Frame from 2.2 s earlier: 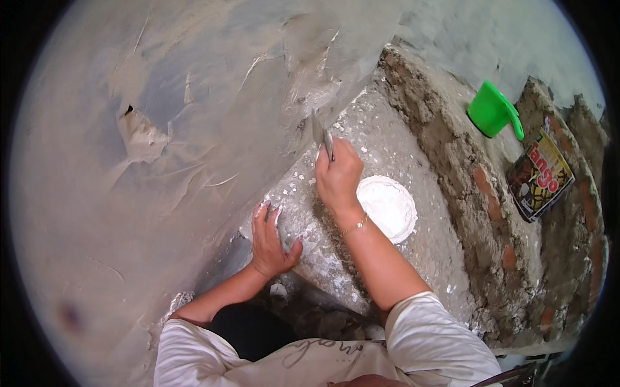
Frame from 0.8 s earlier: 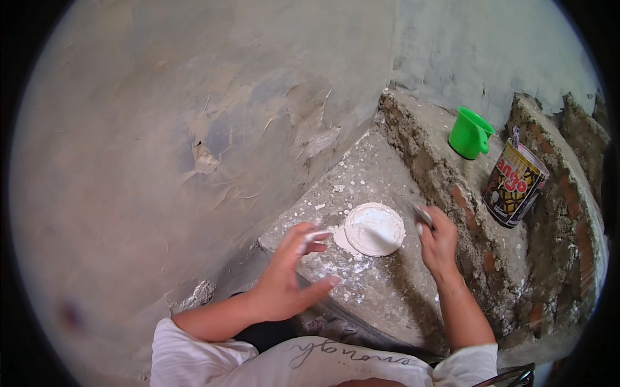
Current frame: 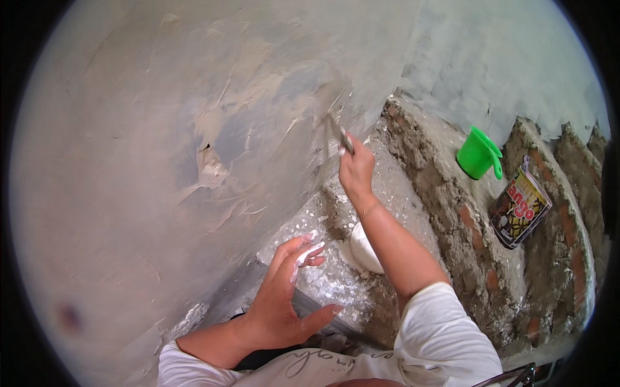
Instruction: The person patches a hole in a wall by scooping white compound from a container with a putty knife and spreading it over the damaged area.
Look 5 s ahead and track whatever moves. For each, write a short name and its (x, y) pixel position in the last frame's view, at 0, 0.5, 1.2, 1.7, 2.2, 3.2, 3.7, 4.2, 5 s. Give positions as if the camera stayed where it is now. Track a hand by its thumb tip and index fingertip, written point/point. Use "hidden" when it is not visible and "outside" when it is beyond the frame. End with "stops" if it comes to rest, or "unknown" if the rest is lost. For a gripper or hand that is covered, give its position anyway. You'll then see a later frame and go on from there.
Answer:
metal putty knife: (339, 133) (363, 94) (333, 144) (408, 282) (441, 262) (443, 262) (427, 264) (389, 223) (380, 241)
left hand: (336, 308)/(317, 244) (340, 315)/(320, 252) (330, 318)/(313, 252) (340, 305)/(330, 250) (291, 238)/(242, 181) (276, 259)/(262, 204) (356, 273)/(340, 233) (364, 272)/(347, 217) (362, 272)/(347, 216)
right hand: (344, 145)/(346, 129) (363, 100)/(366, 93) (338, 154)/(341, 139) (419, 279)/(414, 276) (451, 266)/(446, 261) (447, 265)/(442, 261) (437, 258)/(434, 255) (395, 224)/(395, 222) (386, 245)/(377, 241)

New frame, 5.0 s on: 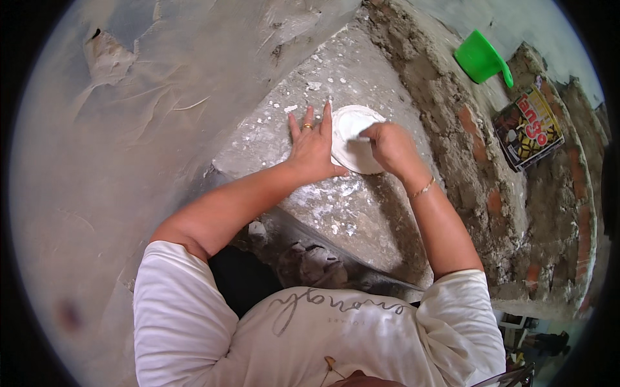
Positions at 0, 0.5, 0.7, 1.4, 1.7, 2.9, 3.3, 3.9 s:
metal putty knife: (364, 136) (364, 154) (387, 139) (393, 136) (400, 151) (155, 54) (134, 82) (140, 55)
left hand: (344, 174)/(323, 106) (341, 175)/(320, 105) (343, 175)/(321, 105) (324, 172)/(311, 113) (329, 181)/(324, 120) (357, 163)/(355, 132) (360, 169)/(355, 131) (364, 173)/(362, 138)
right hand: (372, 142)/(361, 137) (369, 162)/(366, 158) (399, 138)/(393, 136) (401, 131)/(400, 125) (405, 144)/(408, 141) (183, 97)/(140, 38) (151, 116)/(124, 72) (167, 84)/(134, 37)

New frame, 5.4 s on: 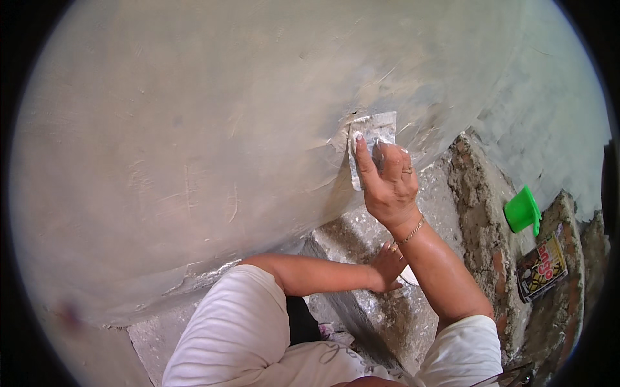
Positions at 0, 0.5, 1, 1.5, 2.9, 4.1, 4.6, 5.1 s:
metal putty knife: (371, 143) (374, 155) (421, 142) (407, 141) (414, 141) (407, 118) (375, 181) (405, 122)
right hand: (377, 167)/(360, 137) (373, 161)/(377, 156) (429, 144)/(430, 138) (412, 144)/(415, 139) (409, 148)/(412, 140) (399, 156)/(412, 117) (387, 209)/(384, 181) (410, 118)/(411, 112)

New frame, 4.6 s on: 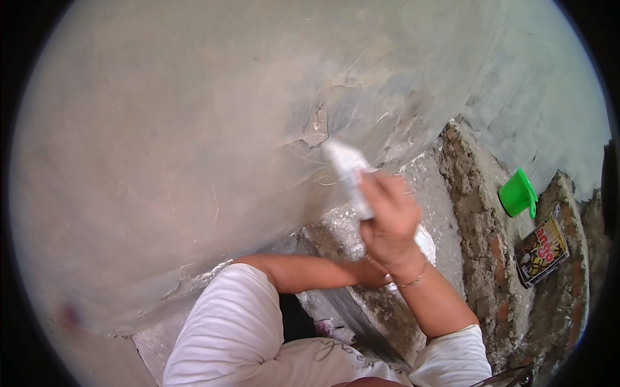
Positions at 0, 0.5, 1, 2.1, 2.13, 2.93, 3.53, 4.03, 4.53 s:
metal putty knife: (351, 172) (379, 112) (359, 122) (348, 172) (359, 173) (355, 164) (315, 188) (299, 175) (313, 191)
left hand: (393, 281)/(404, 253) (396, 279)/(404, 246) (396, 278)/(406, 246) (391, 279)/(399, 251) (392, 278)/(400, 249) (395, 273)/(403, 253) (394, 266)/(400, 249) (394, 270)/(402, 251) (389, 274)/(394, 247)
right hand: (367, 200)/(358, 171) (383, 107)/(385, 101) (366, 118)/(367, 108) (369, 193)/(354, 171) (380, 187)/(368, 163) (357, 171)/(359, 160) (330, 213)/(318, 182) (318, 203)/(302, 169) (341, 210)/(331, 182)

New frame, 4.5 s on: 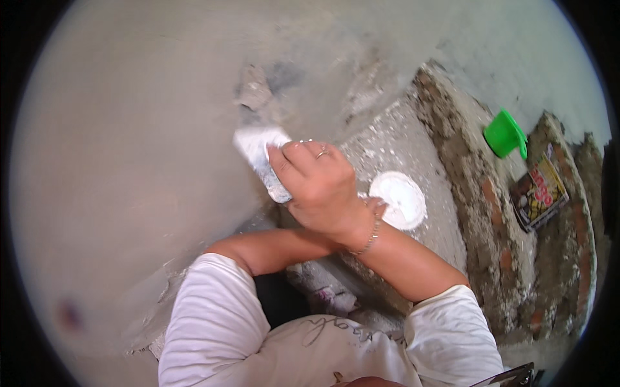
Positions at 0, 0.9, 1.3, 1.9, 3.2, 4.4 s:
metal putty knife: (265, 157) (386, 180) (388, 195) (414, 199) (327, 143) (282, 142)
left hand: (375, 230)/(375, 200) (371, 238)/(372, 202) (372, 233)/(366, 191) (371, 227)/(361, 179) (376, 214)/(369, 181) (379, 226)/(374, 186)
right hand: (302, 171)/(282, 142) (393, 187)/(390, 182) (392, 200)/(387, 194) (420, 197)/(418, 191) (324, 156)/(311, 124) (280, 158)/(265, 115)

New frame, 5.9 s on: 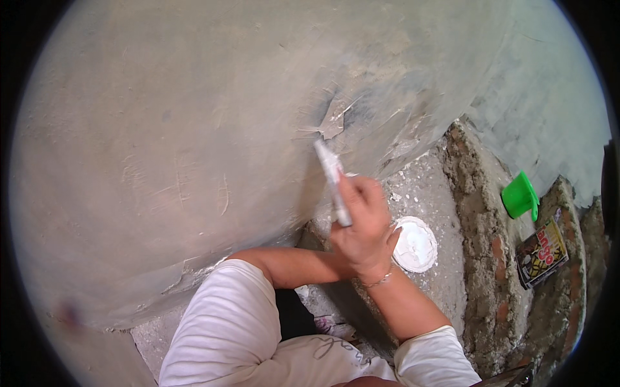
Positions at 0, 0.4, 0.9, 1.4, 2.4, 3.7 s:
metal putty knife: (332, 178) (322, 178) (327, 181) (307, 185) (332, 182) (425, 82)
right hand: (342, 209)/(338, 169) (334, 206)/(326, 174) (346, 206)/(331, 179) (326, 206)/(312, 178) (350, 184)/(341, 176) (429, 98)/(429, 79)

